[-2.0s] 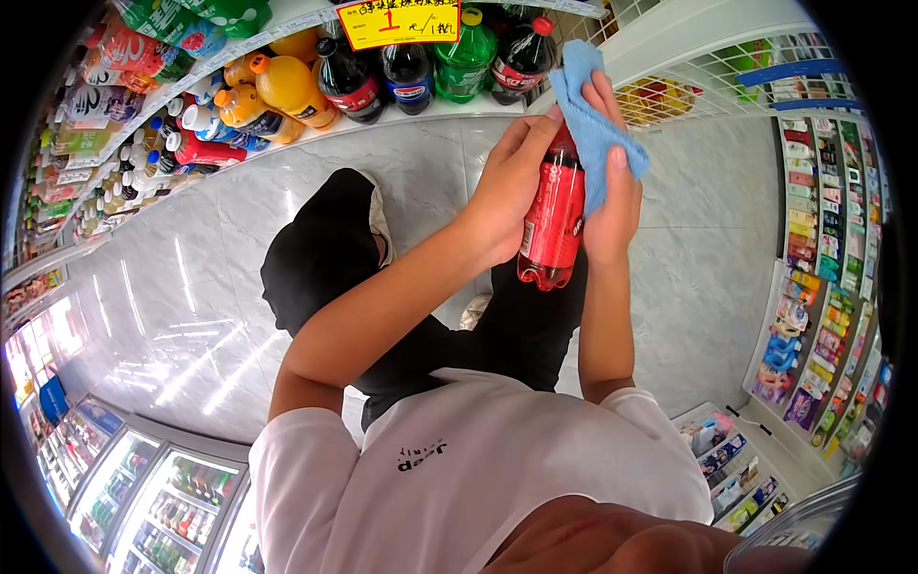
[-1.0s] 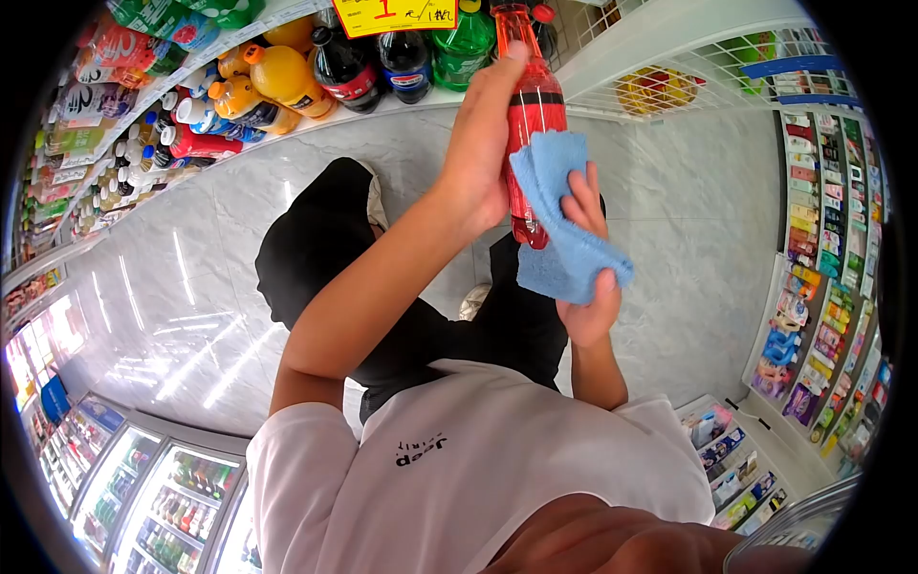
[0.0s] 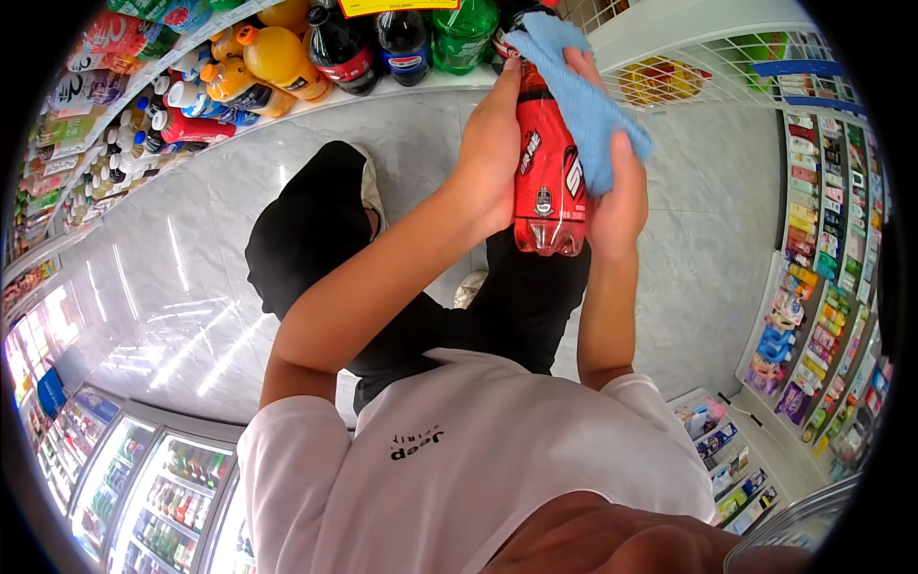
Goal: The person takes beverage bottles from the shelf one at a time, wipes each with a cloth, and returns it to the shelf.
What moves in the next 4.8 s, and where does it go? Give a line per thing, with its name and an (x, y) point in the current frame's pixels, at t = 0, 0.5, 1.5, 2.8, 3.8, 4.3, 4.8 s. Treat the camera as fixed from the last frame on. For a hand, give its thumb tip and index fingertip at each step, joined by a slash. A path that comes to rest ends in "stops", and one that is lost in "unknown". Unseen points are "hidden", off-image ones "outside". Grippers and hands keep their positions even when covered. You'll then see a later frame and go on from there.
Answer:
red Sting drink bottle: (549, 158) (543, 117) (559, 140) (590, 114) (591, 190) (579, 78) outside
blue cleaning cloth: (581, 98) (578, 214) (610, 88) (650, 180) (676, 118) (590, 175) (536, 201)
left hand: (511, 65)/(565, 78) (503, 38)/(564, 73) (580, 97)/(567, 76) (613, 118)/(588, 61) (631, 179)/(623, 158) (610, 99)/(565, 33) outside
right hand: (624, 128)/(566, 72) (630, 283)/(564, 197) (653, 108)/(599, 51) (705, 197)/(676, 159) (716, 119)/(681, 88) (639, 151)/(598, 124) (579, 174)/(546, 162)

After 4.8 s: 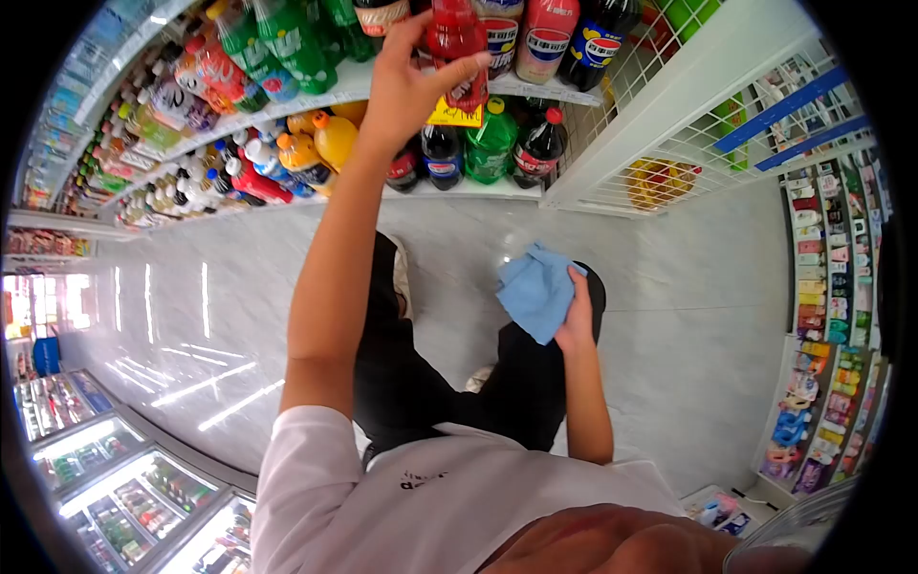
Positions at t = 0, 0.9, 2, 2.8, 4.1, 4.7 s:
blue cleaning cloth: (536, 291) (519, 290) (520, 290) (517, 289) (519, 287) (511, 288)
cola bottle with yellow cap: (382, 17) hidden hidden (381, 42) (404, 26) (555, 205)
left hand: (486, 71)/(440, 12) (460, 38)/outside (454, 31)/outside (401, 24)/(355, 3) (453, 39)/outside (551, 218)/(555, 168)
right hand: (572, 268)/(546, 259) (546, 268)/(525, 266) (550, 271)/(529, 267) (546, 265)/(525, 264) (547, 265)/(525, 264) (552, 259)/(528, 249)

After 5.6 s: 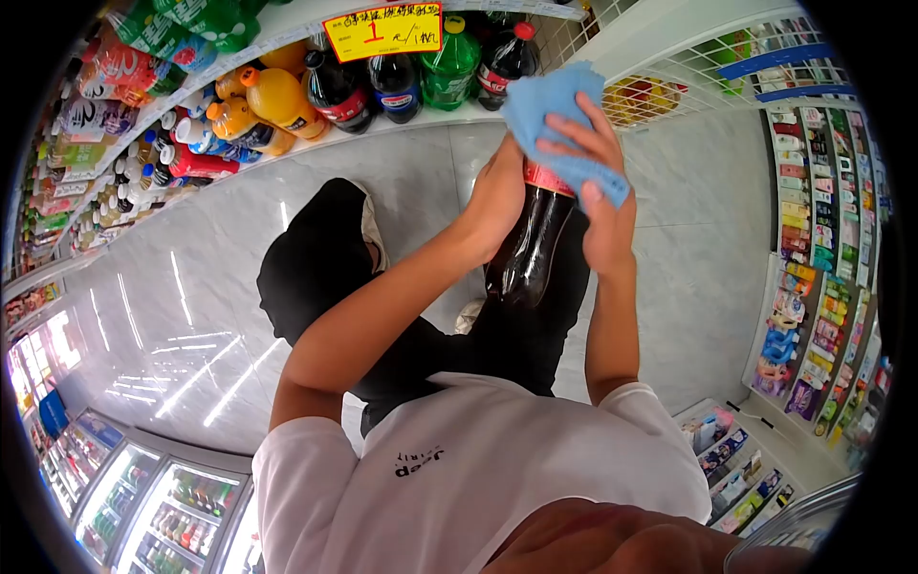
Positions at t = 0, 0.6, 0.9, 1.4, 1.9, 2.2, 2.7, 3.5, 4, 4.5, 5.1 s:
blue cleaning cloth: (559, 126) (547, 215) (579, 145) (531, 162) (535, 211) (593, 126) (526, 159) (547, 211) (564, 126) (529, 159) (566, 223)
cola bottle with yellow cap: (539, 201) (523, 148) (543, 181) (532, 178) (533, 161) (555, 194) (522, 178) (512, 150) (533, 180) (518, 178) (519, 162)
left hand: (515, 120)/(547, 137) (493, 67)/(549, 109) (537, 107)/(569, 125) (494, 107)/(544, 121) (494, 97)/(552, 116) (538, 116)/(574, 146) (478, 109)/(534, 119) (470, 68)/(546, 107) (508, 98)/(558, 120) (476, 98)/(528, 112) (478, 81)/(550, 133)
right hand: (582, 182)/(546, 137) (550, 279)/(537, 210) (604, 179)/(578, 116) (571, 213)/(525, 173) (564, 275)/(523, 221) (627, 158)/(584, 103) (570, 213)/(522, 166) (584, 258)/(545, 181) (594, 144)/(558, 88) (566, 192)/(524, 143) (592, 251)/(570, 186)

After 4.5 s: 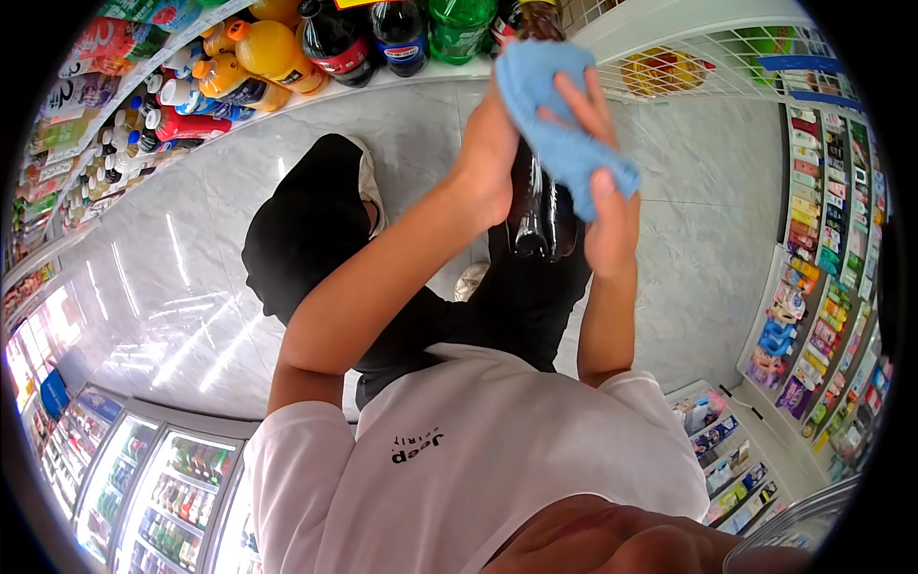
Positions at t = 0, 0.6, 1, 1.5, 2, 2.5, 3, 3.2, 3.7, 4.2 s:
blue cleaning cloth: (559, 121) (591, 196) (618, 134) (624, 100) (573, 215) (590, 200) (656, 133) (710, 107) (681, 89) (572, 188)
cola bottle with yellow cap: (541, 141) (545, 123) (564, 141) (566, 143) (523, 102) (546, 70) (591, 119) (619, 170) (593, 182) (568, 125)
left hand: (498, 47)/(555, 69) (502, 27)/(583, 94) (554, 62)/(580, 84) (568, 77)/(592, 96) (475, 28)/(521, 59) (598, 78)/(535, 39) (636, 131)/(595, 93) (656, 184)/(634, 155) (648, 156)/(620, 164) (621, 129)/(596, 108)
right hand: (603, 165)/(553, 102) (621, 233)/(596, 155) (656, 169)/(621, 92) (667, 111)/(618, 52) (627, 208)/(581, 160) (651, 188)/(613, 163) (702, 136)/(667, 108) (772, 153)/(727, 89) (712, 133)/(693, 78) (584, 152)/(560, 143)

